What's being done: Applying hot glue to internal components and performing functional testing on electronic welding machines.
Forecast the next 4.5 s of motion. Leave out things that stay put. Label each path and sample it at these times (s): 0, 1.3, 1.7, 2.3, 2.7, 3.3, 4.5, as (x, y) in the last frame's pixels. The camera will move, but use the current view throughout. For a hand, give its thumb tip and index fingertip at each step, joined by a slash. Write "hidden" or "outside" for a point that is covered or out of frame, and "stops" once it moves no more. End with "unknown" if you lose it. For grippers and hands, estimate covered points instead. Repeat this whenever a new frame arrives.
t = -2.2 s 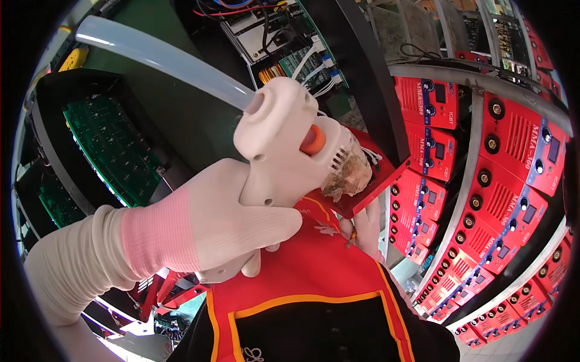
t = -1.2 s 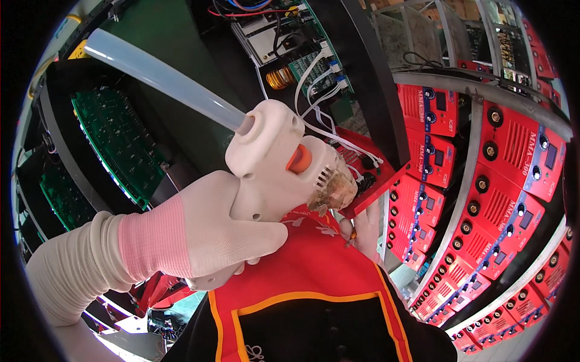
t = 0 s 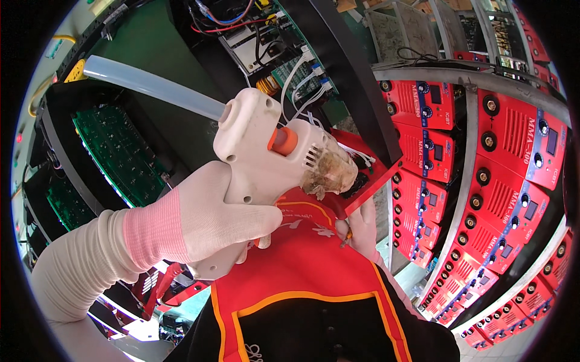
white hot glue gun: (270, 156) (267, 170) outside outside (141, 353) (75, 298) hidden
open red and black welding machine: (306, 83) (302, 86) (291, 72) stops
small yellow screwdriver: (347, 238) (349, 228) (354, 209) (331, 219) (284, 239) hidden (303, 268)
left hand: (269, 222)/(274, 208) (257, 243)/(251, 231) outside/(151, 333) outside (156, 348)/(148, 357) (82, 307)/(77, 299) (176, 252)/(175, 244)
right hand: (342, 207)/(340, 191) (345, 212)/(347, 182) (349, 200)/(354, 180) (325, 217)/(323, 206) (276, 242)/(267, 229) (207, 276)/(208, 267) (299, 267)/(297, 263)

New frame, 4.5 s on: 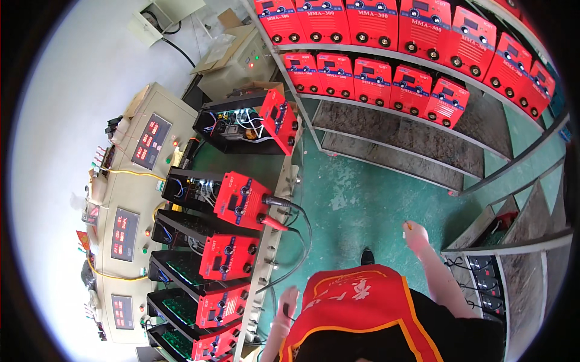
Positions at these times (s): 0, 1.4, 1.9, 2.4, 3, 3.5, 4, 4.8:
open red and black welding machine: (249, 124) (246, 125) (263, 135) (325, 148) (431, 221) (460, 281) (479, 252) (480, 222)
small yellow screwdriver: (409, 226) hidden hidden (330, 126) (447, 229) hidden hidden hidden
left hand: (295, 293)/(295, 290) (286, 163)/(296, 158) (280, 159)/(292, 153) (322, 170)/(331, 169) (387, 147)/(402, 154) (434, 160)/(437, 167) (496, 142)/(498, 153) (483, 134)/(482, 128)
right hand: (402, 227)/(402, 229) (238, 95)/(244, 91) (258, 113)/(261, 113) (331, 129)/(338, 126) (446, 227)/(454, 227) (453, 290)/(458, 291) (444, 283)/(448, 288) (467, 241)/(471, 251)

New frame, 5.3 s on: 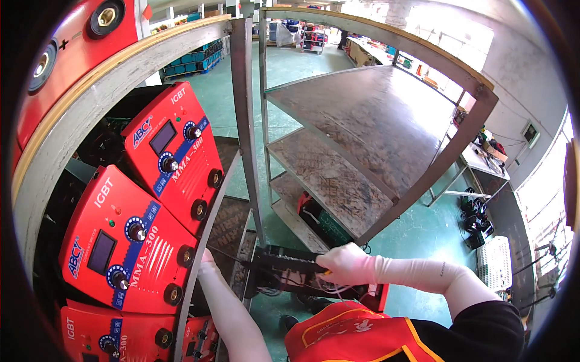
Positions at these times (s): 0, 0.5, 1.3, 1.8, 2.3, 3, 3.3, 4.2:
open red and black welding machine: (313, 276) (283, 265) (262, 288) (258, 286) (248, 287) (221, 283) (215, 288) (212, 286)
small yellow screwdriver: (327, 272) (285, 254) (265, 244) (263, 232) (302, 252) (239, 253) (231, 258) hidden
left hand: (193, 240)/(187, 235) (261, 305)/(263, 300) (270, 300)/(269, 292) (254, 310)/(250, 303) (239, 310)/(241, 298) (234, 309)/(224, 307) (244, 308)/(229, 310) (263, 359)/(261, 353)
right hand: (322, 278)/(328, 267) (279, 263)/(288, 251) (259, 260)/(271, 248) (257, 250)/(252, 250) (298, 264)/(288, 263) (235, 263)/(228, 260) (227, 265)/(219, 261) (202, 216)/(198, 211)

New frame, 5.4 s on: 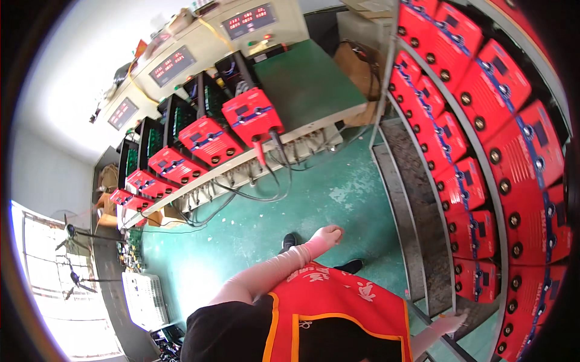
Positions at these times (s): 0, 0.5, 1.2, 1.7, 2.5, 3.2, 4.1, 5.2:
small yellow screwdriver: hidden hidden (282, 117) (239, 112) (230, 96) (207, 41) hidden hidden
left hand: (339, 232)/(343, 232) (236, 180)/(247, 180) (216, 145)/(226, 144) (202, 153)/(211, 157) (154, 185)/(157, 192) (146, 193)/(151, 197) (164, 149)/(162, 140) (164, 149)/(164, 142)
right hand: (456, 310)/(465, 306) (315, 157)/(317, 158) (271, 114)/(275, 123) (233, 113)/(228, 108) (226, 103)/(231, 102) (201, 46)/(205, 46) (208, 88)/(212, 89) (202, 84)/(200, 81)

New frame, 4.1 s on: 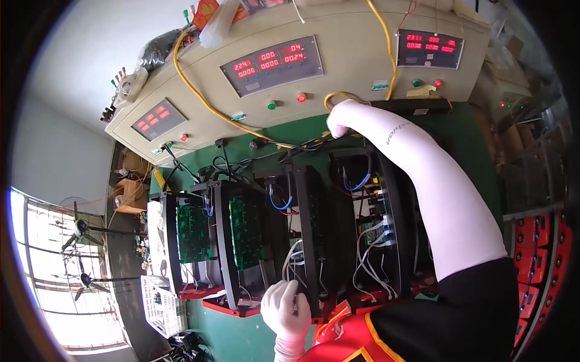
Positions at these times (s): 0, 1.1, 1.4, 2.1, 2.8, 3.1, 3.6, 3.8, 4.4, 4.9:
black power plug with cord: hidden (311, 120) (327, 149) (354, 31) (388, 120) (376, 88) (388, 115) (386, 119) stops
right hand: (341, 134)/(343, 132) (327, 116)/(319, 107) (338, 129)/(328, 133) (354, 37)/(361, 38) (396, 128)/(401, 120) (382, 101)/(383, 89) (401, 120)/(403, 117) (402, 119)/(402, 117) (393, 120)/(392, 115) (355, 107)/(353, 103)

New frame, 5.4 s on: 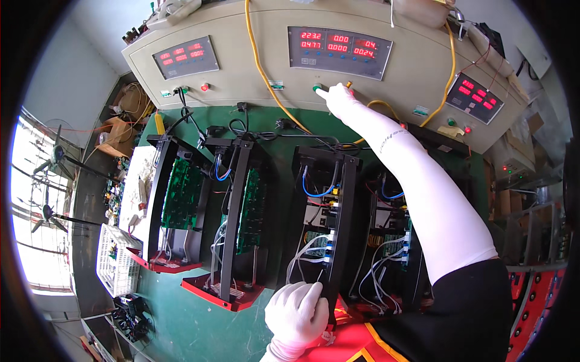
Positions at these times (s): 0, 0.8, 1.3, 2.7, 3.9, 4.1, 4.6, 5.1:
small yellow screwdriver: (348, 85) (369, 199) (369, 332) (427, 301) (432, 230) (431, 230) (439, 230) (439, 226)
left hand: (313, 298)/(318, 287) (332, 334)/(324, 302) (368, 338)/(373, 333) (420, 311)/(424, 306) (425, 235)/(425, 227) (424, 234)/(425, 224) (433, 233)/(434, 225) (435, 228)/(430, 220)
right hand: (335, 105)/(317, 89) outside/(367, 344) (425, 338)/(431, 336) (426, 314)/(416, 314) (456, 304)/(465, 297) (454, 298)/(464, 289) (459, 292)/(462, 289) (457, 292)/(462, 286)

